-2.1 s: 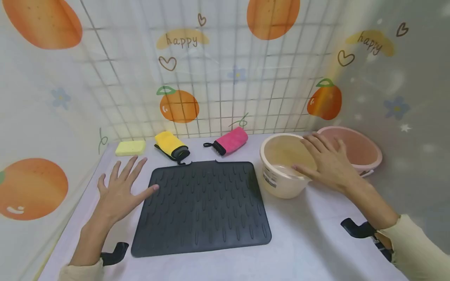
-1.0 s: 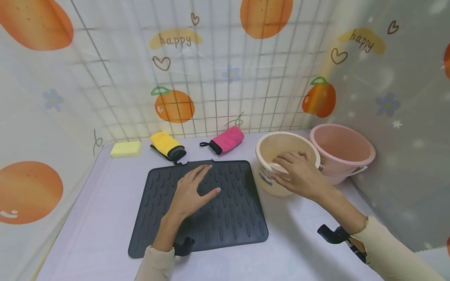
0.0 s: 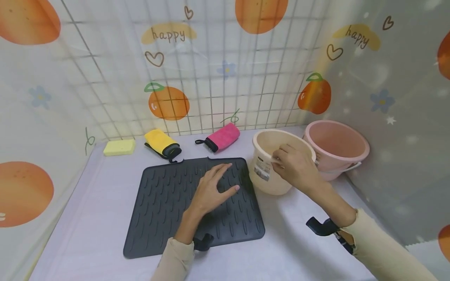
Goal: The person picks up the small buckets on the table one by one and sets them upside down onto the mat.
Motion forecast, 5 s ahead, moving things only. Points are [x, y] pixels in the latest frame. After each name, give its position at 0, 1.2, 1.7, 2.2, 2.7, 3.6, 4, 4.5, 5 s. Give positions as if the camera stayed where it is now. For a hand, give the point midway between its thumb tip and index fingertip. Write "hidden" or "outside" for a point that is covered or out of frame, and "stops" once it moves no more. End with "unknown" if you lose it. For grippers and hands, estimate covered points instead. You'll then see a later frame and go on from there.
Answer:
beige plastic bucket: [280, 161] [252, 157] [227, 160] [200, 161] [185, 163] [152, 170] [142, 170] [122, 169] [108, 170]
left hand: [233, 175] [226, 162] [204, 161] [176, 163] [159, 166] [125, 171] [114, 171] [100, 167] [87, 164]
right hand: [273, 161] [281, 147] [273, 156] [255, 176] [245, 189] [241, 211] [241, 219] stops

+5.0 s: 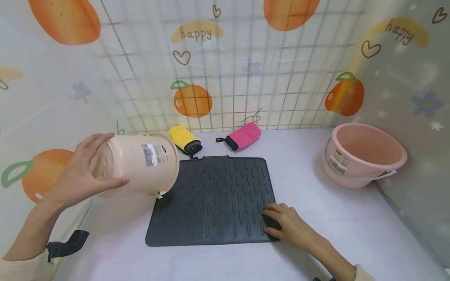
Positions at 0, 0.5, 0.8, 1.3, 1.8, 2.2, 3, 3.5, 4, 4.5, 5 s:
beige plastic bucket: [138, 165] [149, 166] [158, 168] [167, 167] [172, 168] [174, 168] [178, 168] stops
left hand: [120, 157] [133, 157] [144, 158] [157, 154] [171, 151] [176, 149] [188, 149] [191, 150] [198, 144] [215, 162] [228, 188]

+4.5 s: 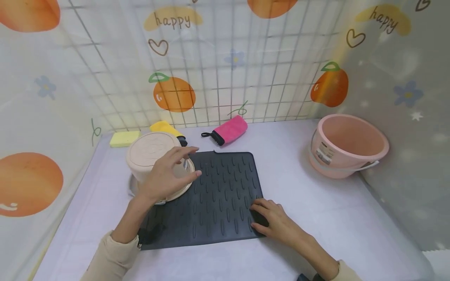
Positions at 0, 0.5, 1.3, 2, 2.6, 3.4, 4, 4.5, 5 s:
pink plastic bucket: [347, 146] [347, 146] [347, 146] [347, 146] [347, 146] [347, 146] [346, 146] [339, 144] [325, 141]
left hand: [198, 162] [213, 188] [223, 208] [223, 222] stops
right hand: [249, 216] [250, 216] [250, 216] [251, 211] [277, 170] [316, 141] [323, 145] [336, 145] [336, 138]

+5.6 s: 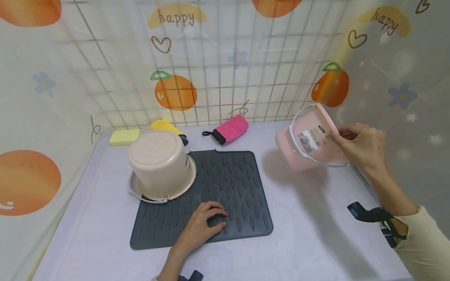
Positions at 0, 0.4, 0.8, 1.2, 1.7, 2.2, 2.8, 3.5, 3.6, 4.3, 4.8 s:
pink plastic bucket: [311, 138] [302, 139] [295, 138] [290, 139] [279, 140] [271, 143] [260, 141] [244, 139] [242, 140] [229, 147] [231, 150]
left hand: [226, 220] [223, 207] [223, 178] [229, 158] [248, 145] [251, 141] [241, 143] [229, 136] [228, 136] [220, 136] [224, 138]
right hand: [331, 133] [325, 132] [323, 130] [320, 130] [312, 131] [302, 134] [293, 137] [265, 199] [261, 204] [254, 225] [254, 226]

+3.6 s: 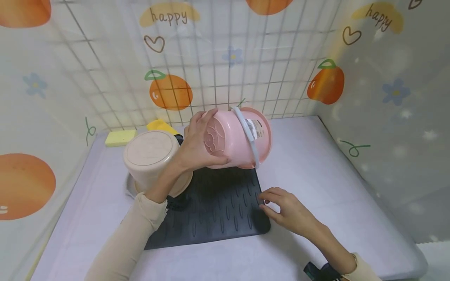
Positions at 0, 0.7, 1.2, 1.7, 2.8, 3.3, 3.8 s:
pink plastic bucket: [236, 139] [223, 146] [225, 149] [221, 153] stops
right hand: [257, 203] [251, 224] stops

